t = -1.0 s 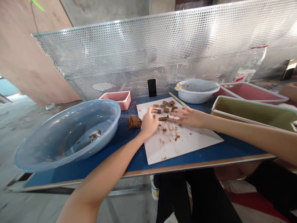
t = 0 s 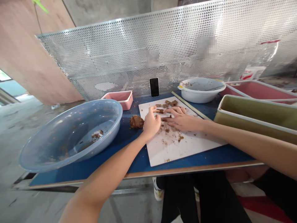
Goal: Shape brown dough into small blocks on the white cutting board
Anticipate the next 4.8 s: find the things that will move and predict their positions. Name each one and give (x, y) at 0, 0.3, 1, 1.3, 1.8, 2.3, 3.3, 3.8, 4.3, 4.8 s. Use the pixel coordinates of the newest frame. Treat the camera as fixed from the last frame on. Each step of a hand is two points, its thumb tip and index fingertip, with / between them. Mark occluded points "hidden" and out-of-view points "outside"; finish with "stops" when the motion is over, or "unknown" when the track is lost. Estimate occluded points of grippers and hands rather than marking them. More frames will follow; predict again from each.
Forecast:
left hand: (156, 116)/(157, 108) (154, 114)/(156, 106) (156, 115)/(160, 111) (155, 115)/(160, 110) (164, 115)/(168, 118) (163, 115)/(166, 115) (175, 115)/(171, 117) (174, 116)/(171, 118) (166, 111)/(167, 115) (164, 114)/(166, 115)
right hand: (169, 123)/(163, 121) (168, 121)/(162, 119) (167, 133)/(165, 131) (167, 130)/(166, 129) (169, 119)/(168, 120) (171, 112)/(171, 113) (168, 117)/(165, 115) (169, 116)/(166, 116) (173, 111)/(173, 115) (169, 115)/(169, 115)

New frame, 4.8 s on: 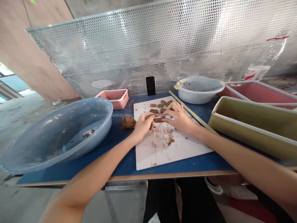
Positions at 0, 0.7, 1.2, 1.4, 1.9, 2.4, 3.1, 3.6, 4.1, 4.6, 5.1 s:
left hand: (156, 116)/(159, 117) (159, 117)/(159, 123) (165, 118)/(164, 120) (161, 114)/(161, 122) (152, 113)/(158, 120) (151, 112)/(157, 120) (159, 114)/(159, 121) (165, 119)/(163, 122) (166, 118)/(163, 122) (166, 119)/(162, 122) (163, 115)/(160, 121)

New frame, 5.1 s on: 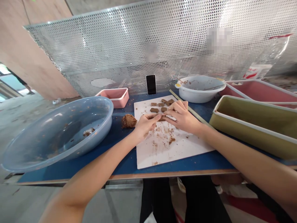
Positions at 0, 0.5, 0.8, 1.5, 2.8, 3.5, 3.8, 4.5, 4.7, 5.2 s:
left hand: (164, 113)/(161, 119) (159, 109)/(154, 118) (164, 121)/(161, 124) (163, 125)/(165, 125) stops
right hand: (164, 117)/(163, 116) (165, 116)/(169, 121) (163, 116)/(163, 116) (164, 116)/(163, 116) (163, 116)/(164, 117) (163, 117)/(167, 117) (165, 114)/(169, 120) (163, 117)/(167, 121) (163, 117)/(166, 119) (165, 113)/(170, 121)

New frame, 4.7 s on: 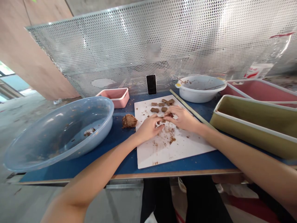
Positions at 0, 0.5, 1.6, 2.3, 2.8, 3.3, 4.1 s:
left hand: (164, 125)/(165, 124) (164, 125)/(165, 124) (167, 118)/(165, 120) (167, 116)/(165, 120) (166, 115)/(165, 120) (158, 113)/(160, 114) (159, 117)/(161, 117)
right hand: (164, 117)/(167, 119) (166, 113)/(170, 121) (163, 121)/(165, 119) (165, 118)/(162, 118) (164, 119)/(163, 116) (168, 115)/(167, 115) (169, 113)/(175, 118)

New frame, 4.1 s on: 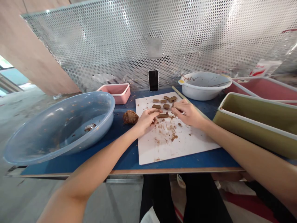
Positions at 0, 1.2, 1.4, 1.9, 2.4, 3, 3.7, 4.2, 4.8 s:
left hand: (161, 113)/(163, 114) (162, 114)/(162, 114) (162, 114)/(163, 114) (162, 114)/(163, 114) (165, 114)/(165, 114) (170, 115)/(167, 117) (157, 110)/(160, 110) (158, 112)/(161, 112) (160, 114)/(162, 113)
right hand: (171, 109)/(178, 115) (167, 114)/(169, 115) (167, 114)/(170, 116) (166, 115)/(168, 116) (166, 115)/(165, 113) (166, 116)/(164, 112) (170, 114)/(167, 114) stops

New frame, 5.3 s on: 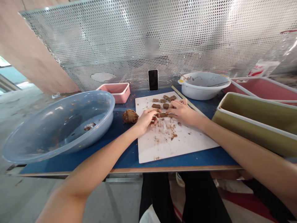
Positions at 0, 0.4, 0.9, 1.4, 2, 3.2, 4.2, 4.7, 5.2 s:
left hand: (160, 114)/(161, 113) (159, 113)/(161, 113) (158, 115)/(163, 116) (157, 116)/(162, 116) (157, 115)/(162, 116) (159, 118)/(165, 117) stops
right hand: (168, 114)/(168, 115) (168, 114)/(165, 112) (170, 114)/(166, 113) (169, 113)/(168, 115) (169, 114)/(166, 115) (223, 94)/(222, 97) (173, 118)/(166, 113) (173, 118)/(165, 114) (173, 116)/(167, 113)

